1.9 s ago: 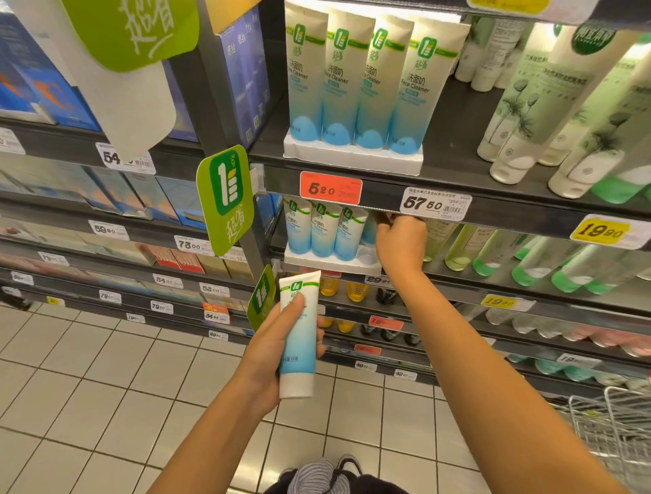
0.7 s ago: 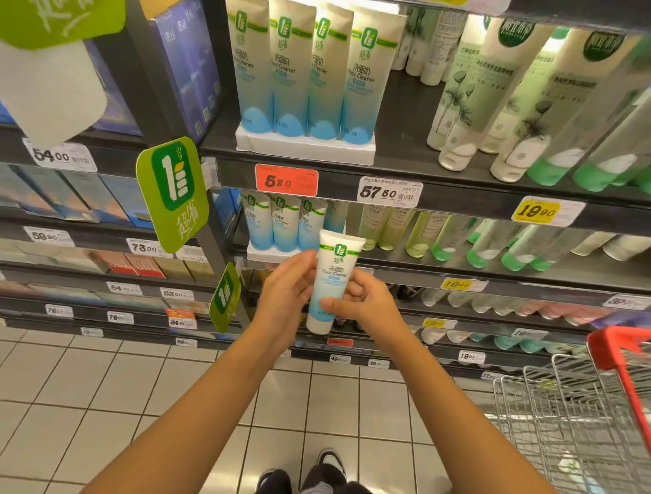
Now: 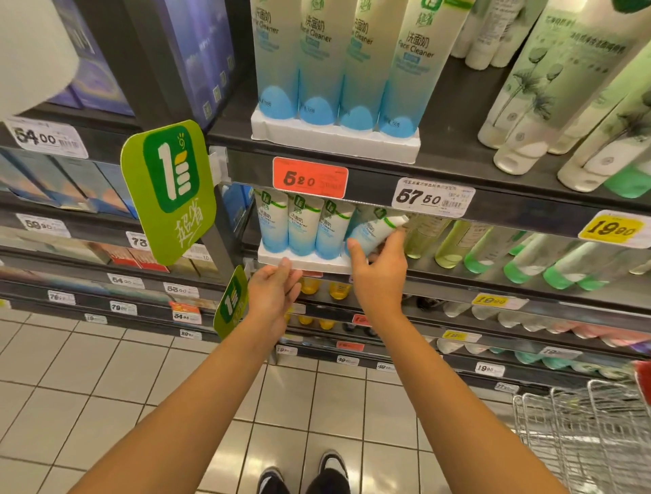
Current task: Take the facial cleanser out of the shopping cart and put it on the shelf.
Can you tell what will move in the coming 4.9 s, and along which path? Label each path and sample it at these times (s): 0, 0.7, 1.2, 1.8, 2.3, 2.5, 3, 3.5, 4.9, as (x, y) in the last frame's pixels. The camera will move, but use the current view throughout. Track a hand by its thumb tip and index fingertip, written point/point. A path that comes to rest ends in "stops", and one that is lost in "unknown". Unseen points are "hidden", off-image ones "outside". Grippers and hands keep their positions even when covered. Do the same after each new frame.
white and blue facial cleanser tube: (372, 234) (357, 228) (357, 228) (357, 228) (357, 228) (357, 228) (357, 228) hidden hidden
white display tray of cleanser tubes: (303, 262) (312, 260) (310, 252) (313, 248) (316, 248) (309, 250) (309, 250) hidden hidden
left hand: (285, 259)/(286, 261) (282, 258)/(282, 262) (282, 258)/(262, 245) (281, 248)/(255, 229) (276, 249)/(257, 223) (279, 278)/(278, 257) outside outside outside
right hand: (351, 240)/(372, 234) (346, 268)/(362, 249) (346, 261)/(360, 247) (352, 254)/(362, 242) (358, 260)/(365, 246) (395, 301)/(394, 291) outside outside outside

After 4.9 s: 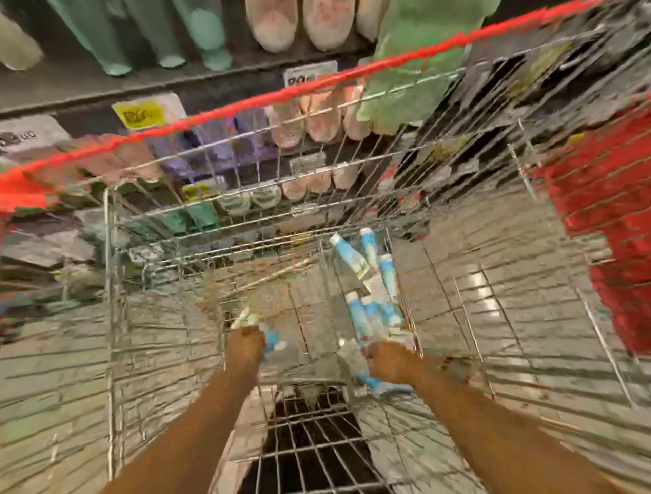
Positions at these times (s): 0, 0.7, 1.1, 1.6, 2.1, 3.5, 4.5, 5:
white and blue facial cleanser tube: (256, 329) (251, 335) (265, 335) (254, 245) outside hidden hidden hidden
white and blue facial cleanser tube: (356, 362) (357, 363) (367, 357) (353, 256) (58, 304) hidden hidden hidden
left hand: (262, 337)/(265, 335) (280, 335)/(260, 336) (284, 346)/(263, 335) (264, 269)/(242, 254) outside unknown
right hand: (372, 362)/(367, 355) (355, 378)/(365, 361) (359, 363)/(356, 353) (332, 284)/(341, 267) outside unknown

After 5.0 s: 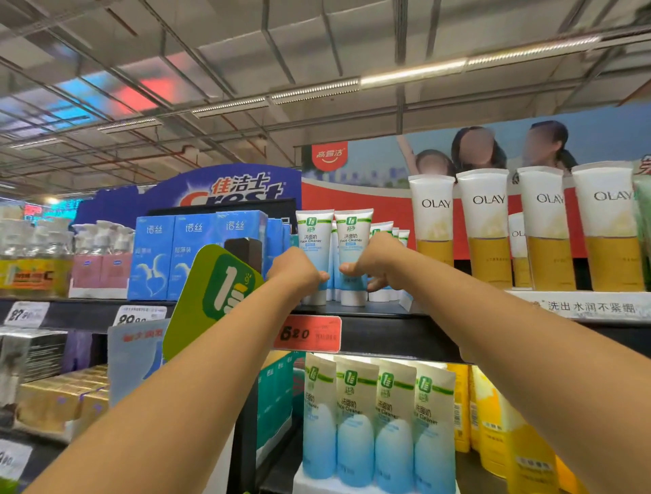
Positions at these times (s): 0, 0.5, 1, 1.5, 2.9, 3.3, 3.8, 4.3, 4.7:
left hand: (325, 272)/(304, 268) (328, 271)/(303, 263) (317, 272)/(307, 270) (361, 285)/(366, 281) unknown
right hand: (336, 269)/(353, 266) (332, 268)/(354, 262) (343, 255)/(362, 247) (447, 274)/(439, 269) unknown

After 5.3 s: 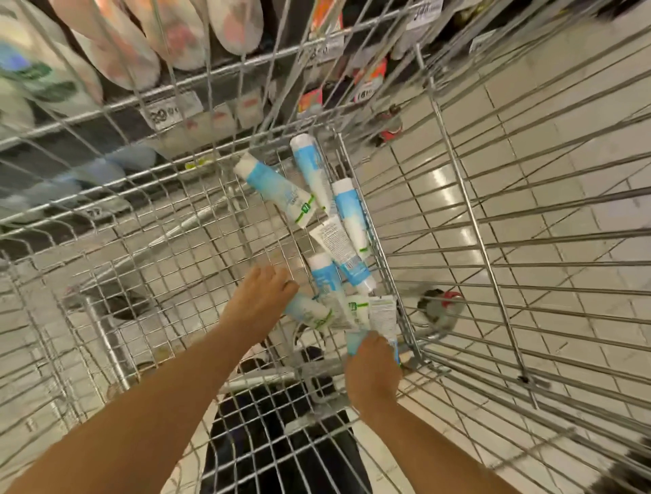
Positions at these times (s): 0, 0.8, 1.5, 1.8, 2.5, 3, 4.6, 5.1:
white and blue facial cleanser tube: (305, 310) (186, 309) hidden hidden hidden hidden hidden hidden
white and blue facial cleanser tube: (358, 328) (370, 300) hidden hidden hidden hidden hidden hidden
left hand: (274, 303)/(289, 281) (217, 362)/(164, 329) unknown
right hand: (351, 346)/(371, 330) (350, 361)/(356, 329) unknown

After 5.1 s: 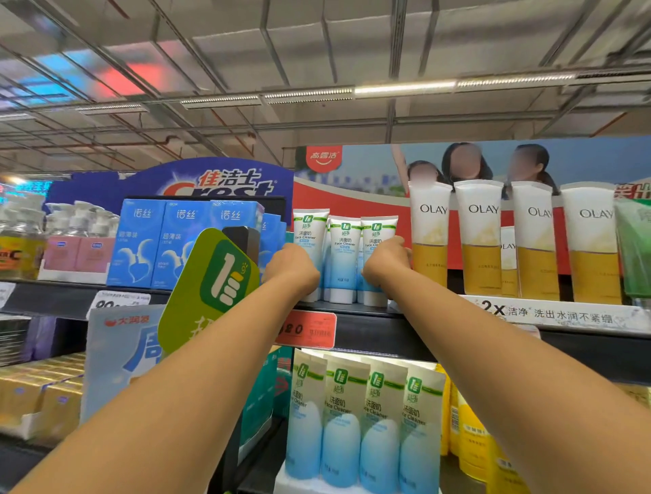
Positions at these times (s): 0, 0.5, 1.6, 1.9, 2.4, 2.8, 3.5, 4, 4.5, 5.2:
white and blue facial cleanser tube: (309, 244) (309, 248) (298, 277) hidden hidden hidden hidden hidden hidden hidden
white and blue facial cleanser tube: hidden (375, 255) (377, 284) hidden hidden hidden hidden hidden hidden hidden
left hand: (308, 273)/(287, 261) (317, 272)/(289, 262) outside unknown

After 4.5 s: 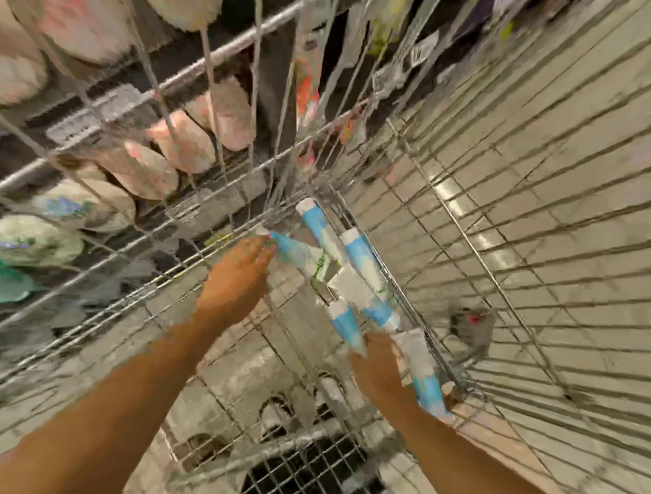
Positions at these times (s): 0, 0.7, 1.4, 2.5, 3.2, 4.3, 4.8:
white and blue facial cleanser tube: (297, 254) (286, 277) (236, 327) hidden hidden hidden hidden
white and blue facial cleanser tube: (347, 327) (354, 335) (355, 300) hidden hidden hidden hidden
left hand: (263, 274)/(271, 241) (290, 303)/(270, 284) (243, 336)/(239, 330) unknown
right hand: (354, 356)/(357, 346) (355, 363)/(363, 349) (366, 308)/(355, 304) unknown

